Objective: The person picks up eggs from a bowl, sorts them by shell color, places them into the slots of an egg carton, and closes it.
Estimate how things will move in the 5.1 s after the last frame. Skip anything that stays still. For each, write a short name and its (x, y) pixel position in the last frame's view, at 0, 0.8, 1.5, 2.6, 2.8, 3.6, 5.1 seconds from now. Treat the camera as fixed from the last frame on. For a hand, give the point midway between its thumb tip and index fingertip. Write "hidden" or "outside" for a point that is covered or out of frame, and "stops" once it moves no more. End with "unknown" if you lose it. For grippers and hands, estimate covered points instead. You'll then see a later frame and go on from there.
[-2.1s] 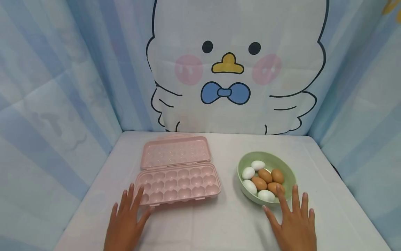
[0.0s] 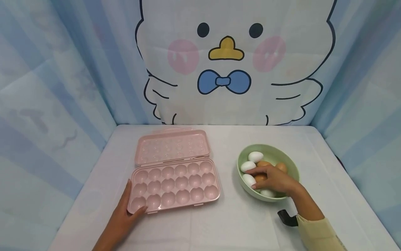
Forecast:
white egg: (249, 181) (249, 176) (244, 160) (207, 157) (206, 160) (206, 166) (206, 167)
right hand: (249, 180) (248, 176) (243, 160) (206, 156) (205, 159) (204, 162) (248, 163)

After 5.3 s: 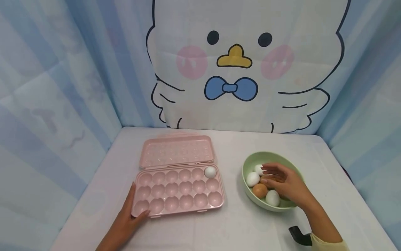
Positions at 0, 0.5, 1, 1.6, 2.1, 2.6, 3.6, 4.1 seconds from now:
white egg: (253, 179) (253, 179) (253, 179) (250, 181) (251, 182) (250, 178) (218, 157) (201, 167)
right hand: (263, 172) (261, 175) (258, 174) (251, 177) (249, 182) (249, 177) (216, 157) (201, 166)

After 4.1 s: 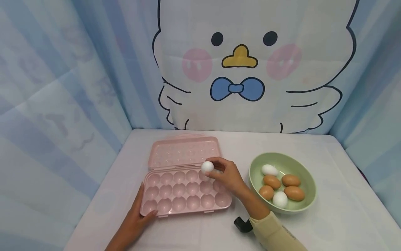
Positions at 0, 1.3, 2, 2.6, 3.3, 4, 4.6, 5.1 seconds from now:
white egg: (269, 170) (269, 170) (269, 170) (269, 170) (269, 170) (268, 169) (262, 173) (260, 171)
right hand: (207, 167) (204, 170) (211, 161) (263, 166) (277, 171) (268, 168) (261, 172) (260, 171)

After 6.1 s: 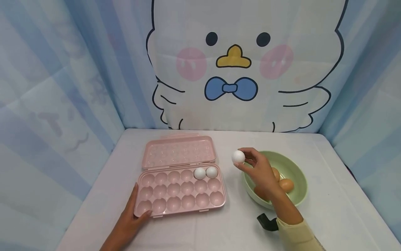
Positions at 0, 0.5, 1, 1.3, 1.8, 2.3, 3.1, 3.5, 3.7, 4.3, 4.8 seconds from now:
white egg: (238, 158) (213, 160) (194, 166) (188, 168) (186, 171) stops
right hand: (237, 157) (211, 159) (193, 166) (187, 169) (184, 172) (184, 173) (189, 167) (203, 166) (223, 165) (268, 175) (277, 187)

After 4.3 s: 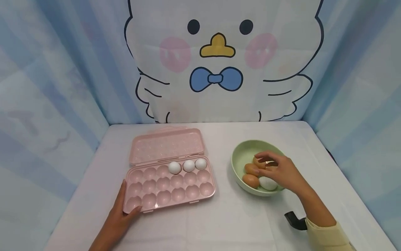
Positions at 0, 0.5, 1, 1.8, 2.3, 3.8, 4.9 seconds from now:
white egg: (268, 183) (268, 183) (267, 183) (264, 179) (252, 166) (179, 156) (161, 166)
right hand: (255, 163) (264, 175) (263, 180) (260, 178) (249, 166) (177, 156) (158, 168)

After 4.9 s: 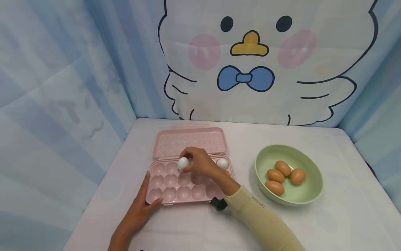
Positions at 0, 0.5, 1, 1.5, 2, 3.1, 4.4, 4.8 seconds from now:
right hand: (182, 165) (182, 165) (182, 164) (190, 166) (220, 159) (284, 181) (272, 185) (270, 183)

